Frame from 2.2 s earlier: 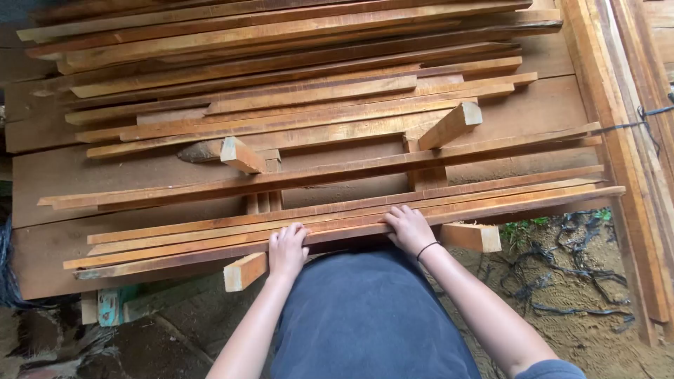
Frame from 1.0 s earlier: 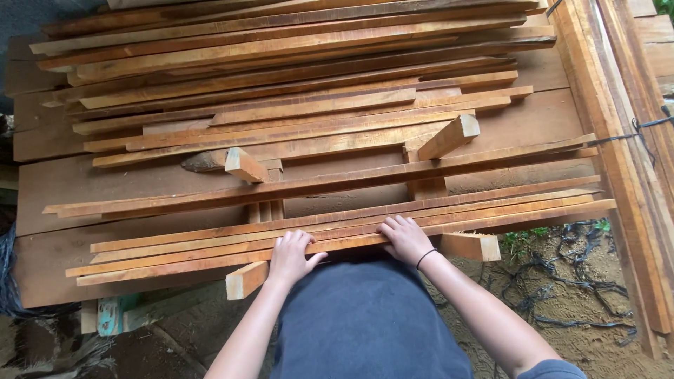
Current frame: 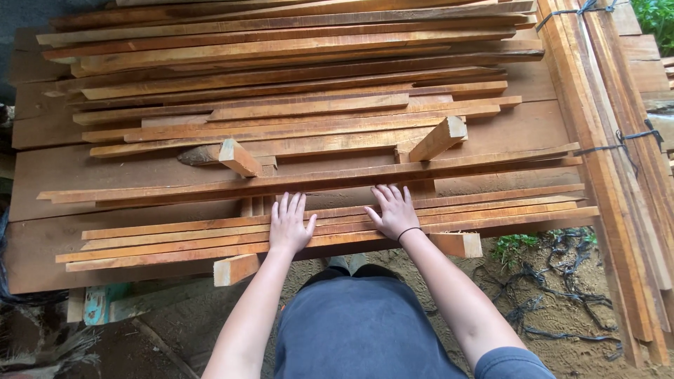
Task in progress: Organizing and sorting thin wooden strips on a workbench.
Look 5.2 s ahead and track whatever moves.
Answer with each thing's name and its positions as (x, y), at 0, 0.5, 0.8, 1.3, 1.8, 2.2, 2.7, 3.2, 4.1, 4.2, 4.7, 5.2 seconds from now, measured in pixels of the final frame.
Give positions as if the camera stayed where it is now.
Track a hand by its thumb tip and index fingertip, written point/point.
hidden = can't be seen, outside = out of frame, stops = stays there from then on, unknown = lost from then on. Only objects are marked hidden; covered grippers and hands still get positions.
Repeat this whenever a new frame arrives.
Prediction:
thin reddish wooden strip: (341, 184) (341, 194) (342, 200) (342, 204) (344, 207) (342, 215) (342, 222) (343, 224) stops
left hand: (314, 217)/(303, 197) (311, 214)/(296, 196) (314, 217)/(293, 193) (324, 225)/(303, 201) (319, 220)/(306, 202) (314, 216)/(305, 215) (316, 218)/(305, 224) (314, 217)/(306, 227) (315, 223)/(307, 230) (314, 224)/(308, 230) (325, 222)/(314, 225) (330, 231)/(321, 226)
right hand: (367, 210)/(372, 189) (366, 206)/(375, 184) (363, 208)/(377, 186) (366, 214)/(379, 193) (369, 210)/(377, 196) (367, 211)/(376, 205) (365, 220)/(378, 213) (363, 224)/(375, 221) (365, 225)/(380, 222) (365, 226)/(380, 222) (366, 225)/(375, 218) (362, 233)/(371, 217)

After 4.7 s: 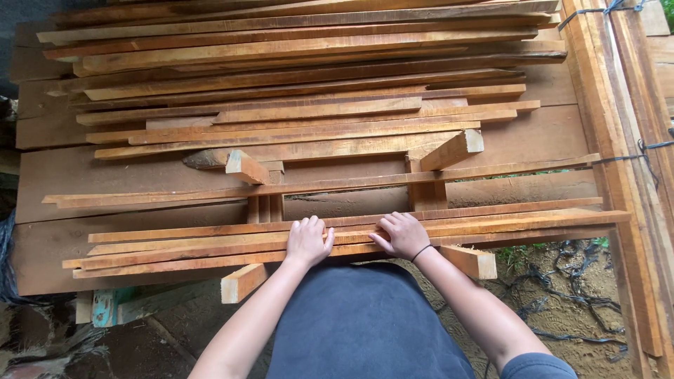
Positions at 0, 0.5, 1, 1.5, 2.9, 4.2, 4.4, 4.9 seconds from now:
thin tan wooden strip: (331, 185) (331, 185) (331, 185) (331, 185) (331, 185) (333, 221) stops
left hand: (331, 231)/(320, 235) (336, 242)/(327, 236) (337, 245)/(328, 233) (342, 245)/(327, 236) (325, 221)/(321, 219) (331, 228)/(315, 214) stops
right hand: (373, 237)/(382, 229) (369, 246)/(379, 229) (373, 244)/(379, 229) (364, 245)/(373, 224) (367, 220)/(373, 221) (365, 224)/(377, 210) stops

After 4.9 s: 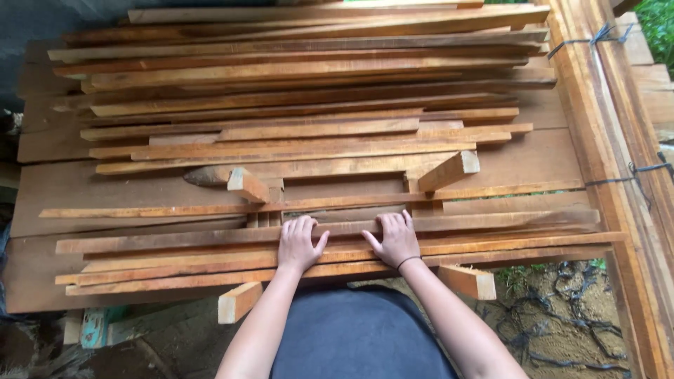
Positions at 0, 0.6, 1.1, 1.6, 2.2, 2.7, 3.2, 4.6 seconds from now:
thin tan wooden strip: (333, 228) (337, 240) (334, 241) stops
long thin light-orange wooden strip: (318, 202) (318, 202) (318, 202) (318, 202) (318, 202) (317, 201) (322, 218) (324, 234)
left hand: (328, 235)/(316, 224) (323, 236)/(316, 240) (322, 235)/(317, 237) (323, 238)/(320, 234) (319, 227)/(310, 241) (327, 229)/(306, 191) (326, 222)/(307, 211) (313, 230)/(311, 229)
right hand: (365, 233)/(378, 220) (365, 234)/(379, 234) (365, 235)/(373, 231) (365, 234)/(371, 232) (368, 230)/(377, 238) (364, 217)/(380, 189) (362, 215)/(376, 207) (370, 231)/(375, 225)

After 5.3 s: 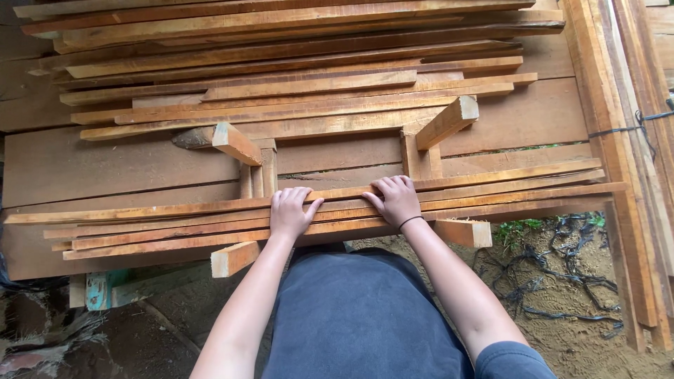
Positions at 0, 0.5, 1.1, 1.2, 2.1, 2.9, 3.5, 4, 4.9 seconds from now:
thin wooden strip with dark bark edge: (339, 226) (339, 226) (339, 226) (340, 226) (342, 186) (343, 207) (346, 212) (347, 229) (345, 227)
thin reddish wooden strip: (345, 215) (345, 215) (345, 215) (345, 215) (347, 177) stops
thin tan wooden strip: (331, 206) (331, 206) (331, 206) (331, 206) (331, 171) stops
long thin light-orange wooden strip: (316, 195) (317, 198) (314, 200) (314, 200) (319, 161) (313, 158) stops
left hand: (322, 201)/(311, 190) (325, 212)/(310, 193) (309, 218)/(308, 211) (299, 230)/(302, 241) (284, 171)/(286, 192) (307, 221)/(303, 208) (316, 224)/(308, 207) (323, 225)/(311, 230) (313, 219)/(306, 228)
right hand: (364, 193)/(372, 184) (363, 208)/(373, 187) (381, 213)/(382, 204) (393, 223)/(390, 221) (395, 157)/(403, 175) (387, 209)/(393, 198) (379, 217)/(385, 200) (366, 219)/(380, 221) (373, 218)/(382, 220)

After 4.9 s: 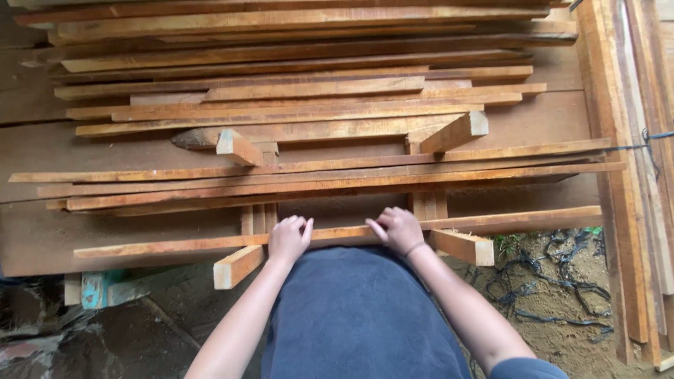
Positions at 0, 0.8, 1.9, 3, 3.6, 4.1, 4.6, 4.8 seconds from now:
left hand: (311, 223)/(304, 233) (318, 220)/(308, 233) (313, 212)/(311, 196) (314, 209)/(303, 220) (312, 215)/(303, 221) (311, 215)/(302, 212) (311, 208)/(301, 218) (316, 210)/(311, 204)
right hand: (371, 224)/(380, 226) (362, 214)/(378, 229) (371, 206)/(377, 191) (367, 216)/(380, 216) (371, 217)/(381, 215) (366, 215)/(376, 203) (369, 207)/(381, 215) (367, 205)/(371, 198)

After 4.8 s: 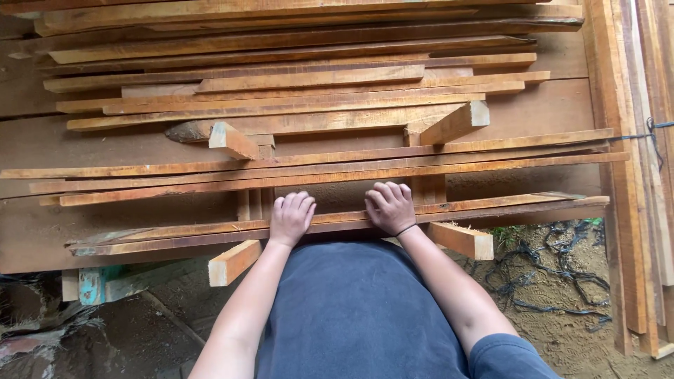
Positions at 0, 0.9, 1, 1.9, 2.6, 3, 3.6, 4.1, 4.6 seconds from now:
thin reddish wooden strip: (343, 176) (344, 200) (344, 199) (342, 209) stops
left hand: (314, 204)/(309, 198) (316, 205)/(303, 186) (314, 203)/(304, 190) (312, 208)/(304, 204) (311, 199)/(299, 197) (307, 199)/(299, 202) (306, 200)/(298, 196) (303, 197)/(297, 207) (305, 201)/(295, 181)
right hand: (366, 199)/(370, 192) (363, 197)/(367, 190) (364, 197)/(368, 192) (365, 201)/(371, 199) (361, 203)/(371, 191) (364, 201)/(372, 197) (363, 202)/(369, 191) (359, 202)/(367, 193) (365, 193)/(373, 175)

